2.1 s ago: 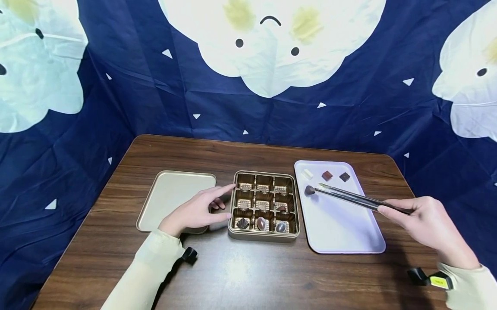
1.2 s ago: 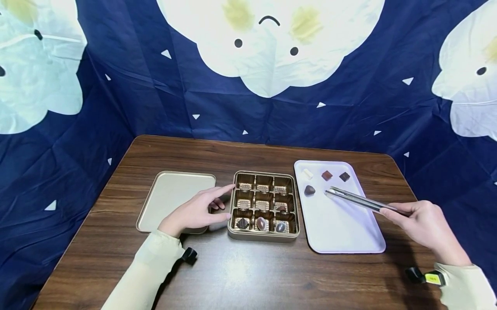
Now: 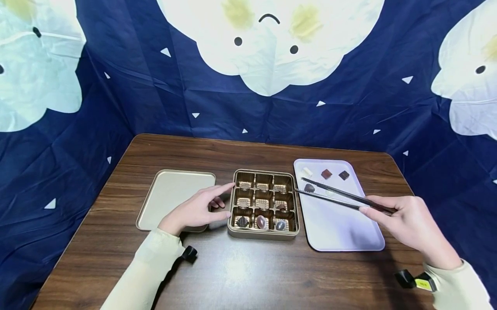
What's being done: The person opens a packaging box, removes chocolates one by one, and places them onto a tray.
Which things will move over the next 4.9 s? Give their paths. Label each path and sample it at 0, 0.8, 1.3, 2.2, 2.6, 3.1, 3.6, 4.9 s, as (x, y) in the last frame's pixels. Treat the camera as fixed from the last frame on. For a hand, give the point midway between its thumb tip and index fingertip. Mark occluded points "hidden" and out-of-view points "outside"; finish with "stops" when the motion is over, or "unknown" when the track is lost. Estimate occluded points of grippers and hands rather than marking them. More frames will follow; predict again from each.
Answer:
metal tongs: (347, 199) (325, 204) (322, 201) (317, 200) (318, 202) (319, 203) (321, 203) (348, 194)
brown heart-shaped chocolate: (281, 208) (281, 208) (281, 208) (282, 207) (281, 207) (280, 206) (281, 203) (293, 187)
right hand: (359, 206) (338, 207) (327, 202) (321, 205) (321, 207) (324, 205) (329, 206) (362, 199)

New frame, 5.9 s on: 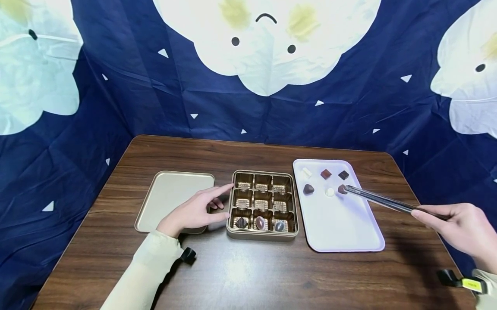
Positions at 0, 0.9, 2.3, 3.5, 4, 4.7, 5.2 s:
metal tongs: (388, 202) (394, 207) (383, 200) (314, 206) (287, 213) (279, 215) (273, 214)
right hand: (412, 211) (413, 218) (403, 211) (327, 213) (300, 217) (287, 215) (283, 217)

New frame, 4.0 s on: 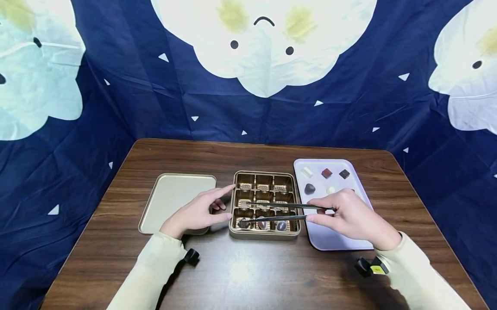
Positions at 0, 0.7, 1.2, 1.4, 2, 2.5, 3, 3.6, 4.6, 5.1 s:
metal tongs: (289, 212) (281, 215) (275, 213) (273, 214) (270, 214) (266, 214) (267, 214) (273, 215) (280, 213) (292, 203)
dark ridged square chocolate: (244, 224) (244, 224) (244, 224) (244, 224) (244, 224) (244, 224) (244, 223) (241, 222) (244, 219) (251, 206)
right hand: (302, 216) (289, 214) (285, 216) (280, 211) (283, 216) (276, 217) (278, 218) (277, 215) (285, 211) (303, 208)

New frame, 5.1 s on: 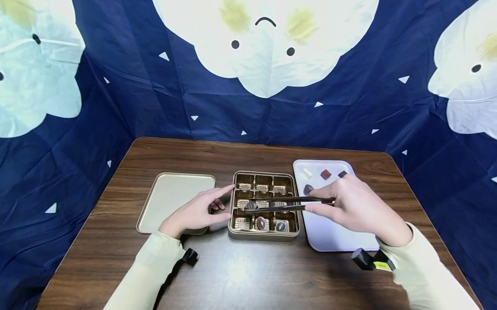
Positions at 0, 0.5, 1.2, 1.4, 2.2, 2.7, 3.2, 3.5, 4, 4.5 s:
metal tongs: (292, 204) (321, 199) (357, 207) (358, 212) (358, 215) (355, 207) (329, 215) (317, 219) (308, 222) (299, 222)
dark ridged square chocolate: (251, 207) (274, 198) (310, 202) (311, 207) (310, 212) stops
right hand: (303, 209) (331, 205) (367, 213) (366, 218) (368, 219) (367, 213) (342, 220) (328, 225) (317, 228) (307, 229)

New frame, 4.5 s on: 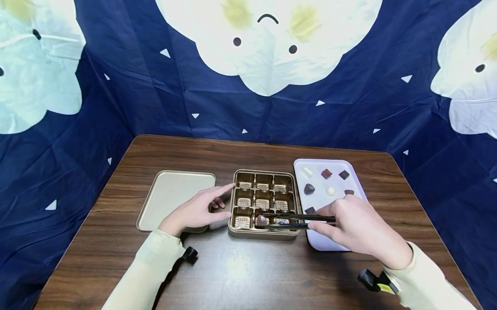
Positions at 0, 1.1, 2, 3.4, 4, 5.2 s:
metal tongs: (300, 221) (290, 219) (300, 219) (331, 207) (364, 210) (376, 219)
reddish-brown oval chocolate: (262, 221) (264, 223) (264, 222) (282, 203) (314, 201) (333, 210)
right hand: (308, 228) (301, 226) (309, 227) (339, 213) (375, 216) (386, 223)

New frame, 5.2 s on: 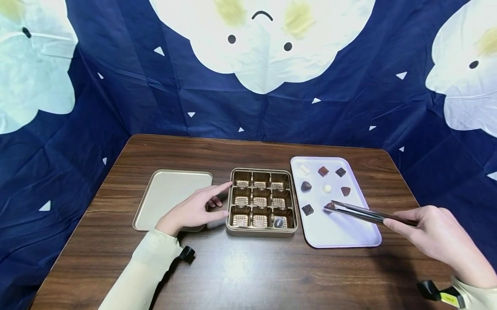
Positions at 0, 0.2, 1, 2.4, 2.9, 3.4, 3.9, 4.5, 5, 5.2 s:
metal tongs: (372, 215) (372, 215) (352, 213) (318, 211) (314, 211) (313, 211) (317, 213) (332, 208) (363, 206) (374, 209)
dark oval chocolate: (278, 223) (278, 223) (278, 223) (278, 223) (280, 222) (279, 220) (279, 220) (285, 211) (312, 202) (322, 202)
right hand: (382, 220) (381, 221) (368, 220) (324, 213) (319, 211) (318, 216) (322, 215) (345, 211) (378, 211) (391, 213)

